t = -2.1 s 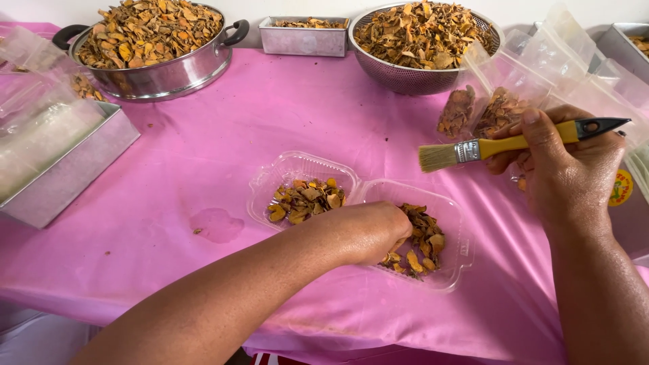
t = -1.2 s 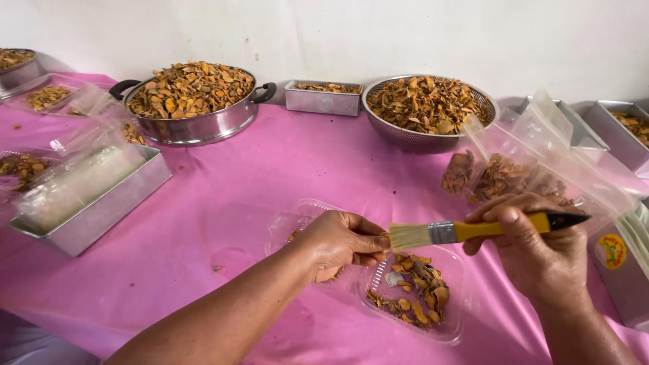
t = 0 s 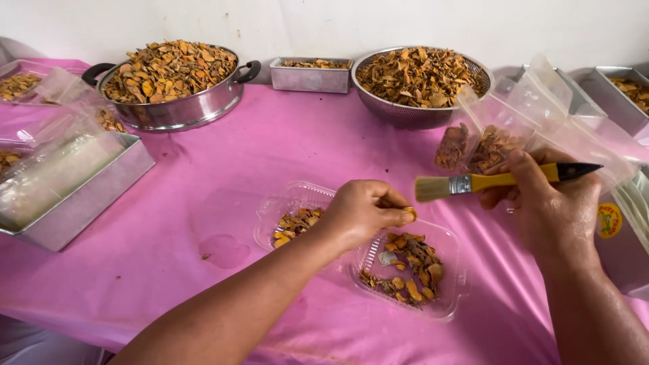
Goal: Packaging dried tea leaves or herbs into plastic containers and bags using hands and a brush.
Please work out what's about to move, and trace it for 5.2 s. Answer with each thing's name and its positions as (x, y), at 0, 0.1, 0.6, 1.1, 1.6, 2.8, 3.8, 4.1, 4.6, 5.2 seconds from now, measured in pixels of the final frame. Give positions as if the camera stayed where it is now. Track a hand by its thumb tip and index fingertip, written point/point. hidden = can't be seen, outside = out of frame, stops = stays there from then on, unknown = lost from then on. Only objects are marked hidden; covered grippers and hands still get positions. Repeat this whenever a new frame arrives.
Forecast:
yellow-handled paintbrush: (505, 179) (502, 180) (508, 188) (475, 202) (467, 203) (472, 201) (468, 207) (476, 198) (515, 186) (530, 177)
small orange dried slice: (410, 213) (425, 218) hidden hidden hidden hidden hidden hidden hidden hidden
left hand: (412, 220)/(410, 212) (427, 226)/(425, 218) (409, 237)/(422, 238) (378, 276)/(376, 285) (386, 278)/(388, 280) (358, 267)/(369, 273) (375, 222)/(381, 214) (376, 227)/(378, 221) (398, 215)/(402, 206) (403, 272)/(422, 273)
right hand: (509, 151)/(498, 176) (509, 150)/(496, 174) (503, 157)/(500, 181) (466, 177)/(464, 197) (463, 183)/(460, 198) (465, 179)/(463, 193) (481, 186)/(472, 207) (483, 178)/(471, 193) (523, 155)/(516, 184) (539, 147)/(541, 176)

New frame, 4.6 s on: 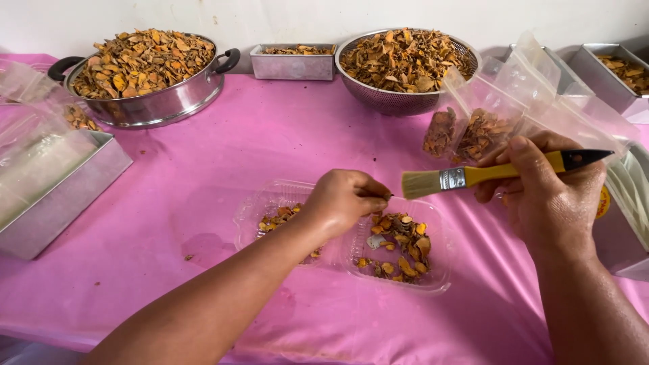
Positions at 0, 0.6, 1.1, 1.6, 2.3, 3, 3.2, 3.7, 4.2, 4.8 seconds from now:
yellow-handled paintbrush: (504, 171) (519, 162) (512, 163) (516, 164) (494, 173) (519, 163) (516, 165) (510, 166) stops
left hand: (386, 206)/(391, 196) (394, 263)/(412, 263) (408, 270)/(400, 254) (412, 242)/(421, 238) (389, 207)/(388, 204) (393, 243)/(393, 240) (365, 267)/(380, 264) (382, 272)/(375, 252) (372, 276)/(417, 283) (380, 283)/(410, 296)
right hand: (512, 139)/(505, 169) (528, 130)/(530, 159) (518, 130)/(517, 163) (526, 133)/(529, 157) (501, 145)/(501, 175) (528, 129)/(522, 160) (523, 130)/(517, 161) (514, 131)/(516, 167) (517, 132)/(515, 159) (516, 132)/(516, 165)

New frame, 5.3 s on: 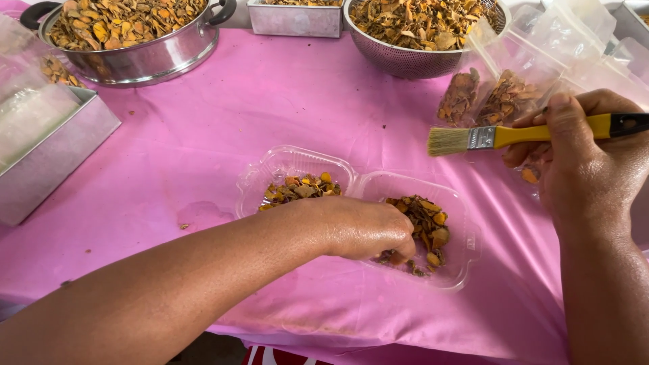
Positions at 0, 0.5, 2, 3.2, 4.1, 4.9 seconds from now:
yellow-handled paintbrush: (542, 133) (541, 133) (469, 183) (518, 142) (481, 172) (546, 130)
left hand: (363, 255)/(380, 270) (364, 254)/(375, 255) (379, 179)/(374, 168) (352, 233)/(367, 249) (396, 143)/(389, 132) (415, 273)/(414, 278)
right hand: (558, 91)/(552, 126) (563, 90)/(559, 125) (468, 148)/(453, 176) (520, 109)/(516, 137) (479, 143)/(464, 162) (560, 93)/(549, 120)

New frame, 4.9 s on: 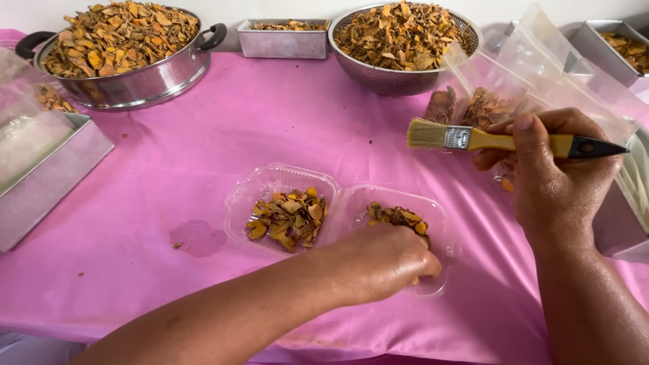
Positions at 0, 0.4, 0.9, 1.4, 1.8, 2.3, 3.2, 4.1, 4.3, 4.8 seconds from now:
yellow-handled paintbrush: (513, 143) (512, 143) (512, 144) (481, 168) (493, 154) (504, 153) (504, 155) (497, 159) (488, 176) (520, 152)
small yellow-brown dried slice: hidden hidden hidden (379, 186) (400, 185) hidden hidden hidden hidden hidden
left hand: (402, 283)/(401, 287) (388, 271)/(394, 266) (389, 266)/(395, 265) (386, 185)/(385, 165) (398, 185)/(394, 164) (375, 241)/(374, 253) (407, 289)/(424, 281) (383, 197)/(387, 191) (380, 196)/(384, 188) (399, 201)/(402, 199)
right hand: (522, 109)/(515, 134) (521, 110)/(522, 137) (517, 110)/(517, 138) (482, 145)/(478, 161) (492, 130)/(496, 153) (499, 126)/(501, 144) (496, 128)/(499, 147) (512, 131)/(511, 165) (493, 155)/(488, 165) (516, 122)/(523, 148)

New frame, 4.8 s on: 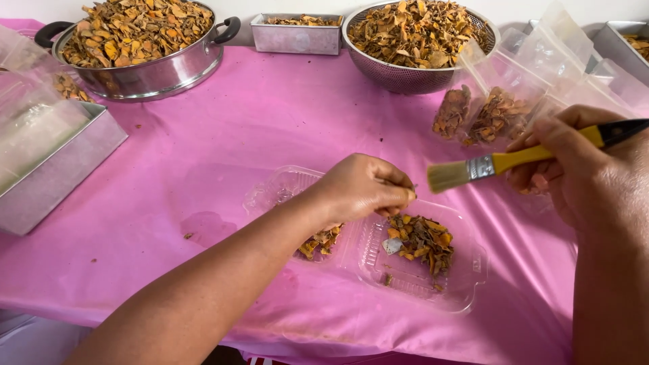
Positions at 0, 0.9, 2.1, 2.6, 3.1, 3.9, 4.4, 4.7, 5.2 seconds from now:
yellow-handled paintbrush: (537, 153) (476, 166) outside outside outside hidden hidden hidden hidden
clear clamshell container with dried slices: (360, 238) (372, 230) (329, 208) stops
empty clear zip bag: hidden hidden hidden hidden outside (321, 56) (330, 80) (330, 80) (376, 109)
left hand: (410, 200)/(412, 198) (340, 202)/(348, 205) (310, 161)/(327, 144) (311, 147)/(304, 154) (297, 131)/(308, 109) (289, 32)/outside (316, 27)/(371, 48) (323, 39)/(316, 7) (411, 179)/(383, 12)
right hand: (533, 123)/(540, 150) (466, 149)/(470, 162) outside outside outside (357, 147)/(353, 129) (351, 130)/(347, 118) (375, 124)/(366, 111) (402, 99)/(375, 104)

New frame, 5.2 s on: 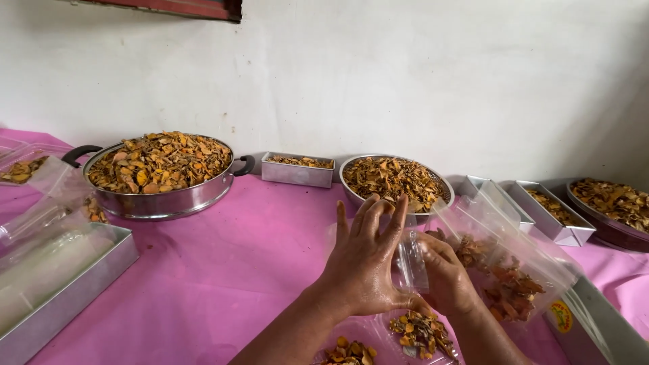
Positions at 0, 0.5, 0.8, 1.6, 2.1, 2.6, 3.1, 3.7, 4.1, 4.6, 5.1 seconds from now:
empty clear zip bag: (398, 255) (398, 261) (383, 259) (368, 256) (401, 250) (400, 264) (397, 267) (384, 274) (377, 277) (350, 271) (351, 267)
left hand: (429, 314)/(404, 197) (431, 317)/(406, 200) (412, 311)/(403, 209) (379, 286)/(410, 233) (384, 300)/(375, 211) (386, 314)/(383, 223) (383, 312)/(381, 226) (400, 329)/(404, 244) (388, 310)/(396, 252) (361, 307)/(375, 251) (365, 305)/(377, 246)
right hand: (418, 250)/(392, 248) (421, 252)/(394, 239) (404, 250)/(390, 244) (389, 267)/(389, 253) (416, 245)/(410, 229) (406, 254)/(398, 247) (398, 257)/(389, 243) (385, 264)/(371, 257) (386, 270)/(375, 262) (416, 333)/(409, 312) (414, 307)/(401, 294)

